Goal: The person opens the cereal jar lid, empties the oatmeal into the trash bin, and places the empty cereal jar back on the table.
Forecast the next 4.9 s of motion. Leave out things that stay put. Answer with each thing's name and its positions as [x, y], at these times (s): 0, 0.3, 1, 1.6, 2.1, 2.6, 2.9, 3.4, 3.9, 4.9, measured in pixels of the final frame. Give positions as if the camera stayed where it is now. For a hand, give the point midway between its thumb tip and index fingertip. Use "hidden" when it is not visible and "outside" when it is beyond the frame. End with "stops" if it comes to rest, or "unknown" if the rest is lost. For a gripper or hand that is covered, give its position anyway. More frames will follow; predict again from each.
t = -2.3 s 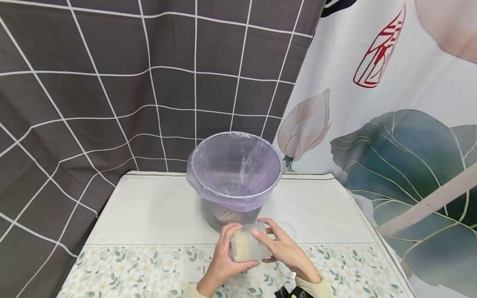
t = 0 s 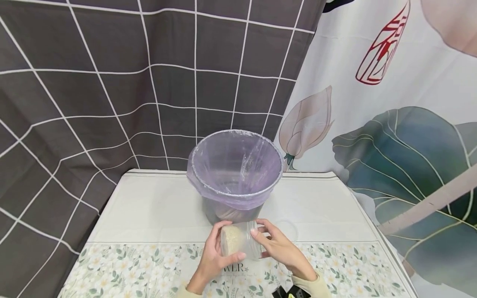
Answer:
clear plastic cereal jar: [238, 240] [238, 237] [232, 243] [231, 249] [230, 252] [231, 253] [232, 249] [221, 243] [209, 234] [198, 228]
round jar lid with colorful label: [256, 238] [254, 232] [252, 238] [252, 243] [251, 245] [248, 247] [258, 244] [285, 241] [302, 241] [312, 241]
left hand: [239, 238] [238, 235] [232, 232] [233, 245] [235, 255] [240, 256] [238, 254] [226, 247] [214, 237] [203, 230]
right hand: [255, 226] [252, 228] [245, 242] [246, 246] [244, 251] [242, 251] [251, 246] [277, 241] [297, 238] [311, 238]

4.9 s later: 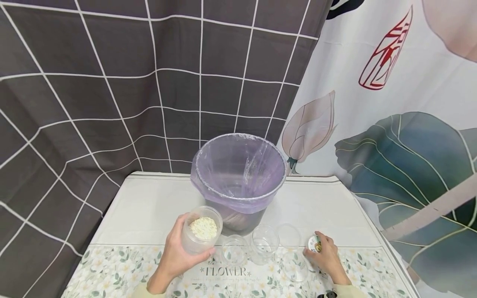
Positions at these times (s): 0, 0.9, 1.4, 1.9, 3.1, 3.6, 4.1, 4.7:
clear plastic cereal jar: [201, 230] [199, 224] [198, 217] [198, 210] [189, 183] [190, 177] [193, 172] [195, 166]
left hand: [207, 233] [204, 226] [203, 219] [201, 211] [191, 186] [192, 180] [196, 175] [197, 167]
right hand: [315, 242] [315, 239] [315, 222] [312, 210] [314, 193] [314, 182] [306, 172] [300, 159]

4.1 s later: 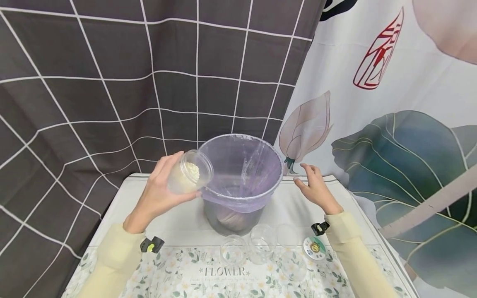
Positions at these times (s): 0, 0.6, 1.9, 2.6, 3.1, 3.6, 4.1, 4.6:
clear plastic cereal jar: [190, 172] [192, 166] [200, 159] [200, 159] [202, 159] [207, 156] [210, 157] [216, 158]
left hand: [193, 175] [194, 167] [203, 159] [205, 159] [207, 158] [210, 156] [212, 155] [216, 155]
right hand: [303, 171] [297, 159] [274, 149] [275, 155] stops

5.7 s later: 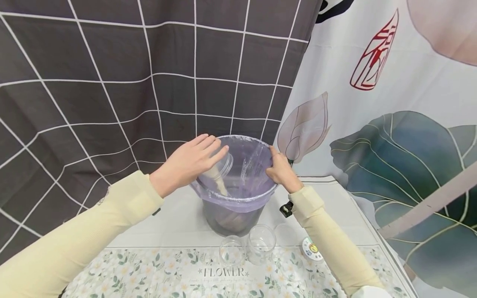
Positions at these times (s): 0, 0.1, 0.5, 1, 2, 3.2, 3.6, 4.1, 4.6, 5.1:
clear plastic cereal jar: [215, 159] [216, 159] [217, 157] [215, 154] [219, 153] [220, 151] [220, 150] [222, 153] [229, 154] [212, 147]
left hand: [217, 152] [217, 153] [217, 155] [219, 154] [221, 153] [232, 158] [224, 152] [219, 153] [225, 154] [221, 149]

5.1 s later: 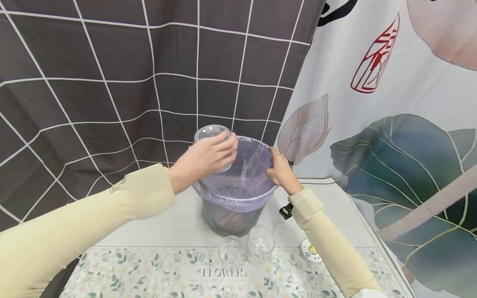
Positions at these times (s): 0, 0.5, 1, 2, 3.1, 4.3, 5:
clear plastic cereal jar: [214, 147] [206, 151] [202, 157] [200, 170] [188, 185] [186, 219] [190, 229]
left hand: [223, 149] [205, 146] [198, 150] [201, 172] [192, 187] [189, 223] [195, 231]

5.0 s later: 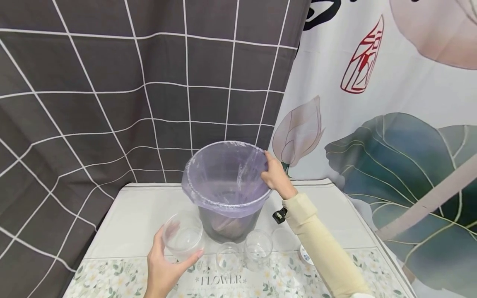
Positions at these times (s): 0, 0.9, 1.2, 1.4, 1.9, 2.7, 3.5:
clear plastic cereal jar: [183, 236] [190, 249] [193, 252] [194, 253] [195, 256] [198, 258] [198, 257]
left hand: [188, 238] [195, 250] [197, 254] [198, 255] [198, 260] stops

